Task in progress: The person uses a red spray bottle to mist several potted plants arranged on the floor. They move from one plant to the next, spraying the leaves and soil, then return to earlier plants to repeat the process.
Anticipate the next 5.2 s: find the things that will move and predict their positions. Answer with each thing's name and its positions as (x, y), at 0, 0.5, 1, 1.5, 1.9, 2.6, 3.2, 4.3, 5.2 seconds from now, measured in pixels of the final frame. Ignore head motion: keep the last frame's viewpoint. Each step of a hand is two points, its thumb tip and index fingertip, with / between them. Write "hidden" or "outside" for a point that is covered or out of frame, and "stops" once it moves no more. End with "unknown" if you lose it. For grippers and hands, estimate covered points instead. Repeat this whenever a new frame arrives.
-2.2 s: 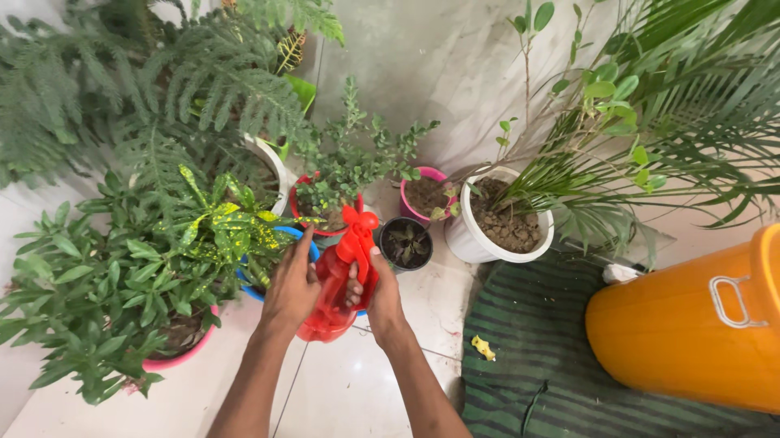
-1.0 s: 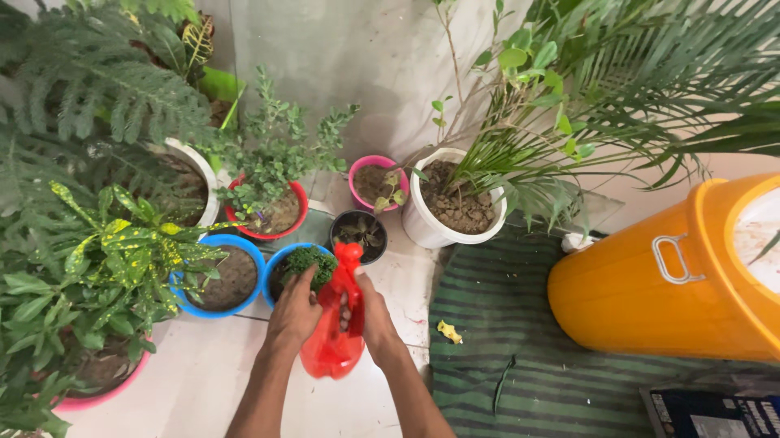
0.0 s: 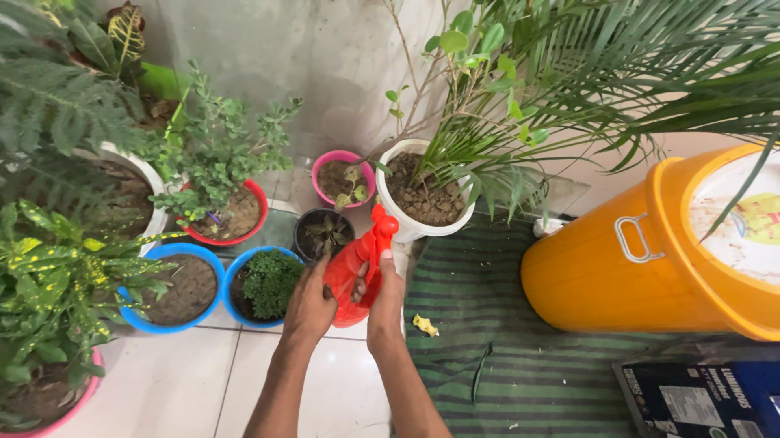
red spray bottle: (356, 271) (372, 275) (354, 282) (327, 307) (307, 350) (234, 327) (185, 349) (139, 401) (160, 427)
left hand: (327, 291)/(325, 251) (339, 294)/(335, 253) (318, 297)/(308, 253) (287, 327)/(270, 286) (265, 327)/(251, 289) (215, 324)/(188, 283) (175, 318)/(117, 282) (97, 334)/(42, 327) (47, 375)/(8, 354)
right hand: (390, 251)/(364, 272) (405, 258)/(379, 272) (387, 251)/(362, 275) (351, 264)/(335, 293) (303, 288)/(301, 327) (259, 267)/(250, 310) (209, 284)/(203, 330) (147, 321)/(160, 368) (127, 361)/(156, 398)

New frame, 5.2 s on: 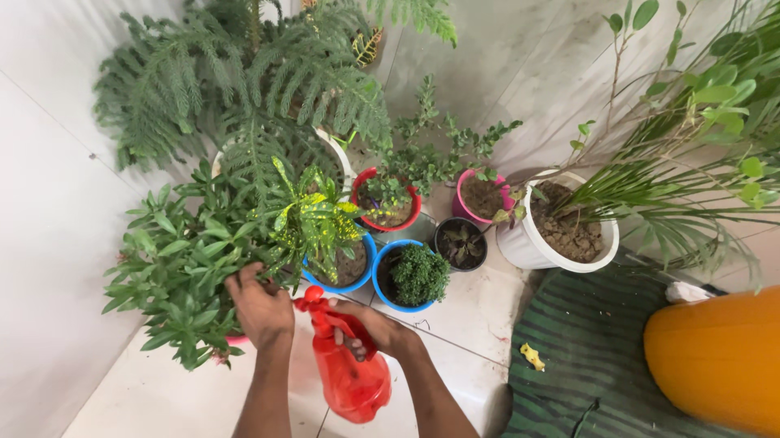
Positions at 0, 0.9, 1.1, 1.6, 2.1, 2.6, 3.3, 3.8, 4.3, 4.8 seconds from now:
red spray bottle: (346, 363) (383, 334) (391, 338) (387, 307) (360, 316) (365, 330) (387, 315) (378, 315) (371, 335) (390, 333)
left hand: (275, 291)/(257, 266) (346, 286)/(347, 282) (369, 290)/(372, 279) (363, 280)/(348, 241) (317, 284)/(275, 259) (309, 277)/(291, 248) (340, 278)/(340, 259) (339, 285)/(330, 258) (326, 287)/(322, 269) (370, 290)/(374, 274)
right hand: (334, 301)/(345, 338) (384, 279)/(372, 307) (388, 283)/(374, 307) (409, 269)/(385, 293) (388, 269)/(373, 304) (379, 279)/(367, 312) (402, 270)/(387, 297) (392, 273)/(375, 301) (368, 282)/(355, 308) (391, 282)/(377, 302)

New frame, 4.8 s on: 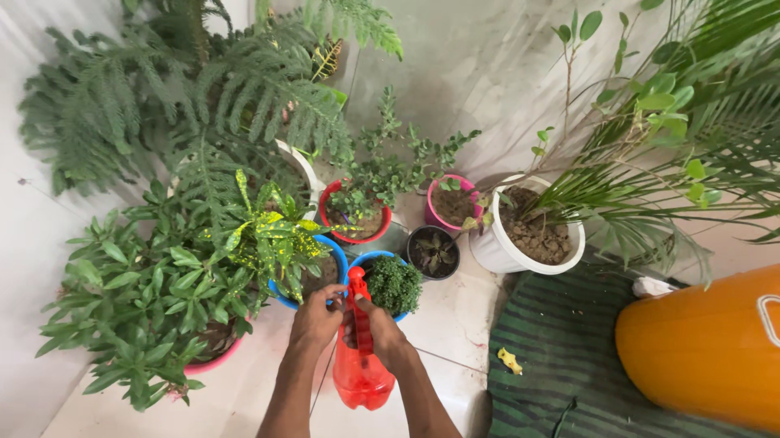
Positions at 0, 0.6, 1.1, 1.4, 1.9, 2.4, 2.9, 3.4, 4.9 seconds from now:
red spray bottle: (361, 347) (359, 316) (361, 315) (358, 323) (355, 321) (346, 313) (344, 312) (344, 309) (336, 319)
left hand: (339, 303)/(342, 286) (348, 287)/(349, 272) (359, 250)/(361, 246) (351, 201)/(358, 203) (364, 242)/(361, 246) (358, 220)/(353, 225) (348, 207)/(351, 212) (338, 247)/(332, 249) (337, 254)/(334, 254)
right hand: (360, 294)/(346, 316) (381, 281)/(361, 300) (375, 279)/(361, 313) (361, 287)/(357, 325) (358, 292)/(362, 309) (348, 290)/(353, 308) (348, 294)/(351, 309) (342, 295)/(342, 301) (332, 298)/(338, 313)

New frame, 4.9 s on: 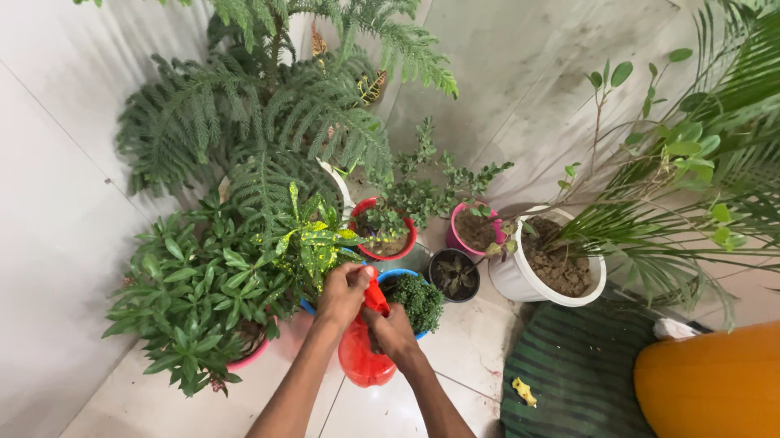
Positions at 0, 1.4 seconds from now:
left hand: (372, 270)/(368, 269) (354, 280)/(360, 278)

